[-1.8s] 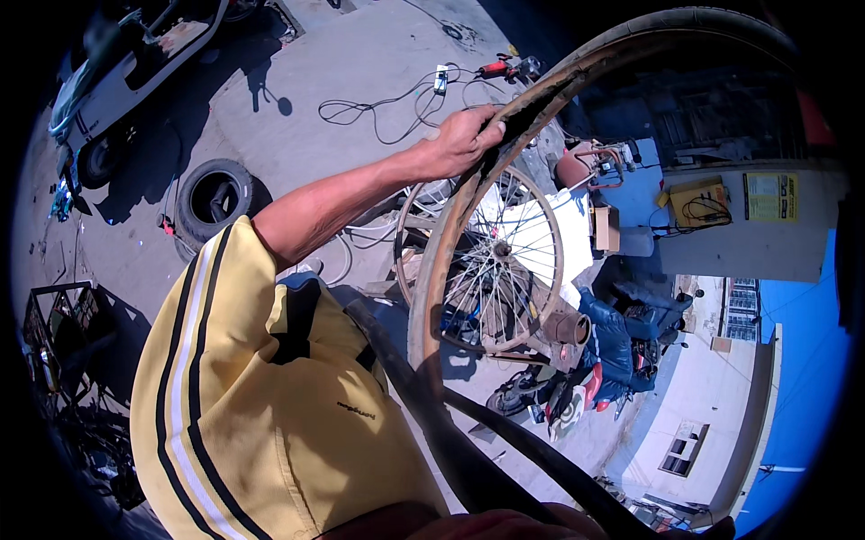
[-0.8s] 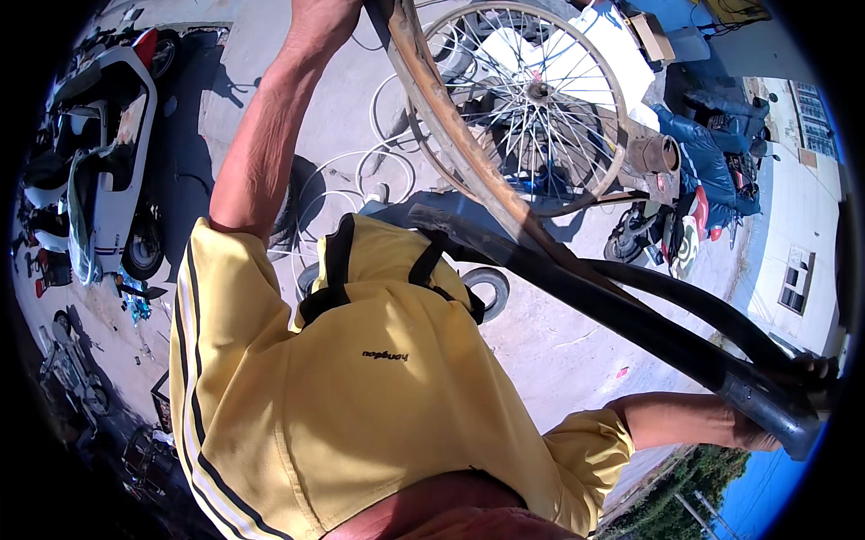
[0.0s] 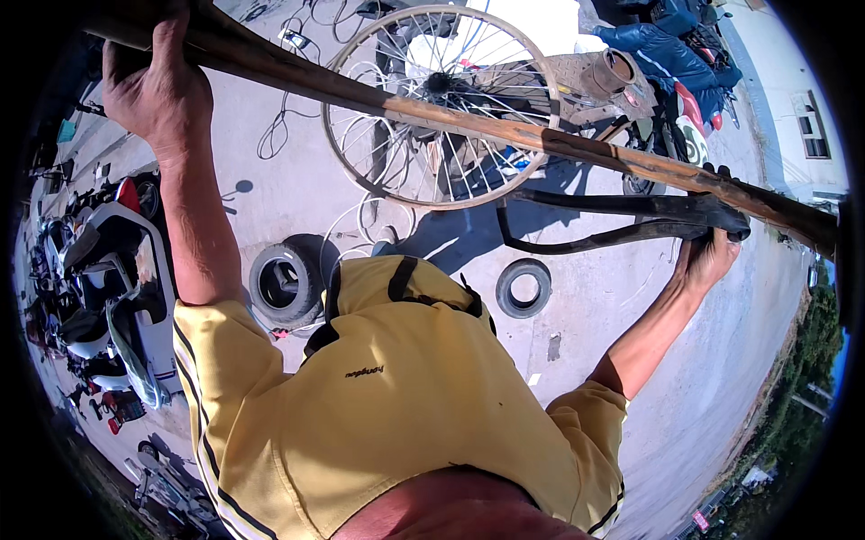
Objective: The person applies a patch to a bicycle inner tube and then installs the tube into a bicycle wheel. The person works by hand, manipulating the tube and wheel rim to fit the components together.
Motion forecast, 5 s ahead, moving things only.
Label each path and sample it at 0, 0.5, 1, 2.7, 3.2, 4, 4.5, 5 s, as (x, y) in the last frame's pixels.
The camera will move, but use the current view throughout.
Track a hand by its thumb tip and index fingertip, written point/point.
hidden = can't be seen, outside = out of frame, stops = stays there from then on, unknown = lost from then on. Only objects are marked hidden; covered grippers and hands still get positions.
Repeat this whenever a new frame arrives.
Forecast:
worn brown-edged bicycle tire: (466, 124) (495, 112) (479, 144) (458, 125) (452, 111) stops
black rubber inner tube: (629, 220) (610, 224) (557, 217) (591, 379) (579, 301) (484, 47) (438, 31) (444, 48)
left hand: (175, 17)/(157, 6) (218, 2)/outside (208, 57)/(192, 44) (347, 91)/(345, 88) (370, 113)/(374, 61) outside outside outside
right hand: (719, 208)/(725, 195) (689, 199)/(693, 181) (635, 194)/(648, 175) (749, 467)/(767, 441) unknown

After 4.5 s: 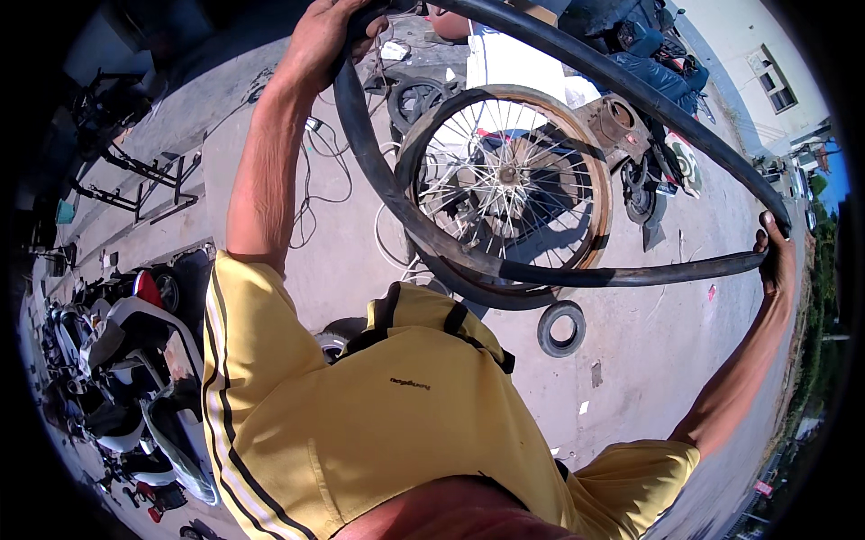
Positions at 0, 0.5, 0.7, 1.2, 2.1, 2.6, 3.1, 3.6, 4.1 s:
worn brown-edged bicycle tire: (503, 196) (503, 196) (503, 196) (503, 196) (496, 223) (494, 239) stops
black rubber inner tube: (554, 155) (562, 172) (585, 179) (497, 204) (500, 224) (496, 226) (490, 239) stops
left hand: outside (395, 5)/(409, 24) (391, 58)/(400, 71) (368, 157)/(371, 159) (487, 305)/(494, 282) (495, 269)/(490, 260) (506, 288)/(502, 276) (507, 274)/(496, 280) (507, 279)/(497, 282)
right hand: (767, 213)/(767, 208) (779, 226)/(757, 218) (768, 185)/(756, 171) (620, 243)/(631, 251) (587, 279)/(592, 272) (552, 307)/(555, 316) (560, 317)/(567, 327) (551, 312)/(559, 324) (549, 324)/(549, 327)

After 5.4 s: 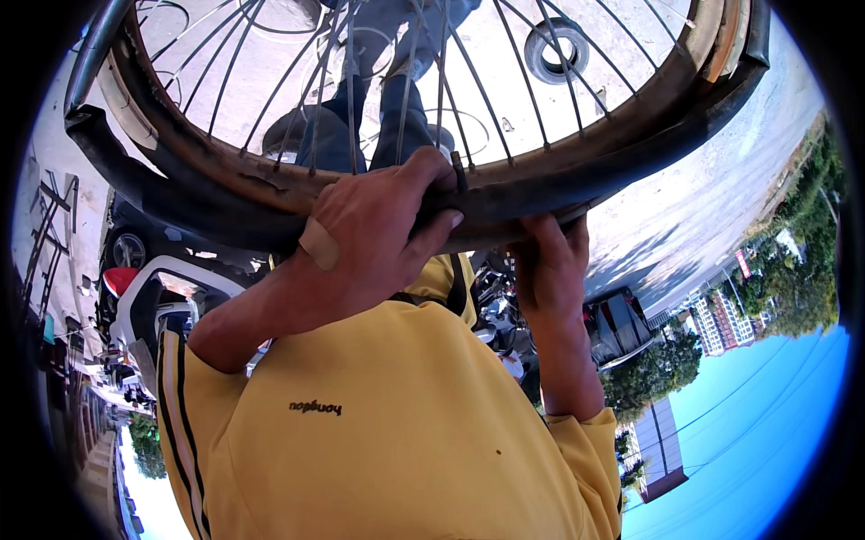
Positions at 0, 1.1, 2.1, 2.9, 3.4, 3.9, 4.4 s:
worn brown-edged bicycle tire: (422, 47) (418, 24) (441, 4) outside outside outside outside
black rubber inner tube: (412, 88) (420, 54) (437, 39) (393, 22) (372, 3) (366, 20) (394, 14)
left hand: (445, 217)/(438, 183) (452, 222)/(457, 203) (529, 186)/(538, 147) (372, 221)/(388, 186) (346, 201)/(351, 172) (364, 223)/(374, 213) (367, 213)/(393, 192)
right hand: (532, 208)/(546, 182) (508, 210)/(520, 174) (499, 202)/(516, 163) (516, 157)/(514, 140) (511, 165)/(521, 141) (467, 176)/(479, 159) (476, 186)/(492, 157)

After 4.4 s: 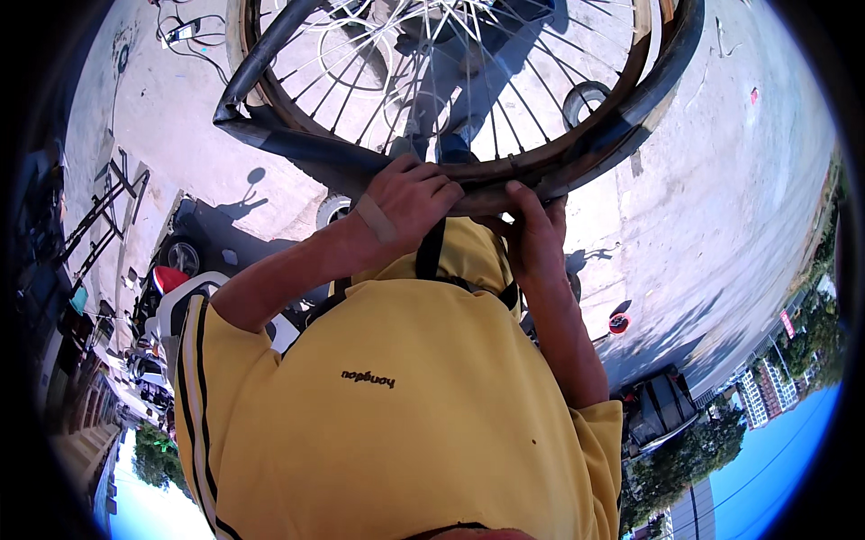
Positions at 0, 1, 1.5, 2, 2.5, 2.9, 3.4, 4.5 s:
worn brown-edged bicycle tire: (453, 40) (460, 48) (461, 47) (454, 45) (460, 39) (461, 9) (446, 2) (450, 27)
black rubber inner tube: (457, 61) (466, 67) (465, 66) (456, 64) (460, 59) (474, 11) (444, 19) (447, 27)
spoked bicycle wheel: (439, 20) (439, 20) (439, 20) (439, 20) (439, 20) outside outside outside
left hand: (432, 206)/(454, 189) (523, 192)/(528, 174) (464, 229)/(485, 187) (510, 180)/(528, 169) (449, 127)/(460, 81) (298, 42)/(238, 2) outside (538, 168)/(550, 150)
right hand: (516, 184)/(529, 171) (525, 188)/(520, 178) (540, 181)/(523, 180) (551, 178)/(535, 172) (545, 174)/(543, 172) (600, 135)/(610, 122) (564, 160)/(568, 152) (574, 146)/(599, 141)

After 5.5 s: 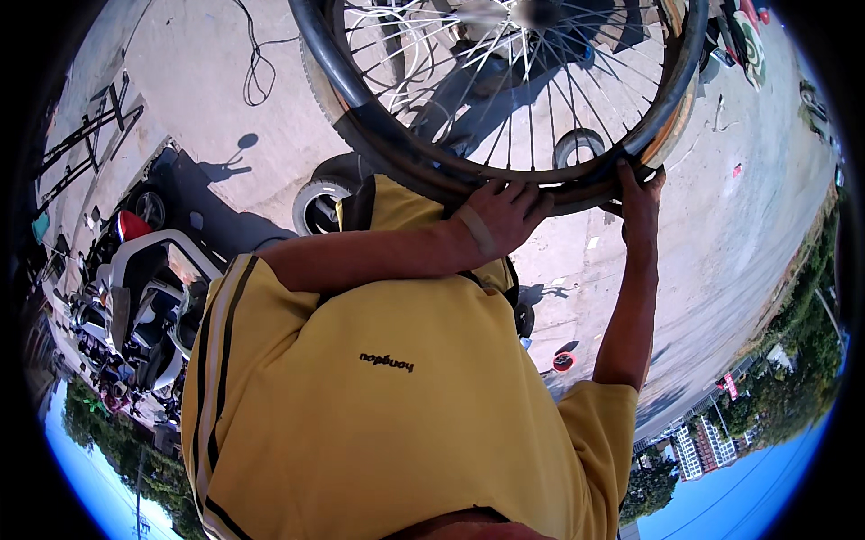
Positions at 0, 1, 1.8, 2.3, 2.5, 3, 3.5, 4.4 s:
worn brown-edged bicycle tire: (500, 47) (509, 66) (525, 54) (513, 44) (511, 41) (512, 38) (510, 45) (507, 31)
black rubber inner tube: (500, 47) (509, 66) (510, 51) (503, 35) (503, 32) (496, 33) (492, 34) (481, 22)
spoked bicycle wheel: (520, 20) (520, 43) (521, 43) (513, 40) (511, 38) (510, 38) (510, 39) (515, 31)
left hand: (521, 221)/(540, 200) (453, 199)/(447, 177) (597, 215)/(616, 188) (590, 195)/(601, 163) (629, 164)/(635, 133) (640, 180)/(639, 148) (645, 126)/(643, 96) (651, 117)/(651, 88)
right hand: (620, 160)/(651, 158) (617, 187)/(628, 162) (618, 182)/(627, 161) (644, 111)/(676, 93) (647, 112)/(670, 91) (666, 110)/(671, 88) (655, 84)/(671, 51) (654, 58)/(666, 31)

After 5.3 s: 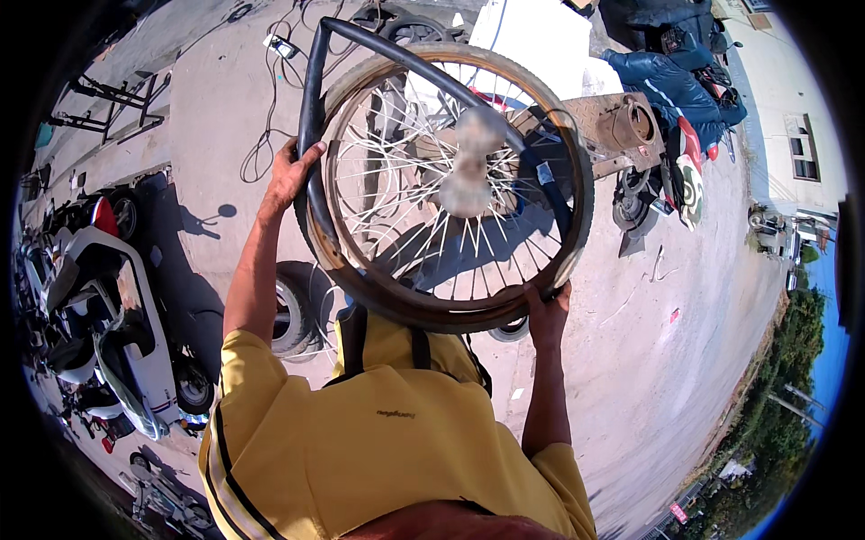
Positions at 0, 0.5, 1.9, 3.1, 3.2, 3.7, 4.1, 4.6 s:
worn brown-edged bicycle tire: (443, 186) (429, 181) (441, 226) (446, 209) stops
black rubber inner tube: (426, 175) (386, 186) (432, 222) (439, 208) (440, 207) (437, 206) (438, 205) (420, 203)
left hand: (322, 144)/(311, 144) (311, 260)/(316, 263) (319, 248)/(338, 235) (398, 344)/(413, 332) (404, 347)/(421, 335) (436, 322)/(461, 308) (453, 316)/(461, 308) (454, 339)/(482, 327)
right hand: (528, 287)/(554, 272) (572, 189)/(588, 172) (488, 324)/(493, 318) (485, 325)/(526, 339) (477, 329)/(525, 335) (479, 344)/(510, 329) stops

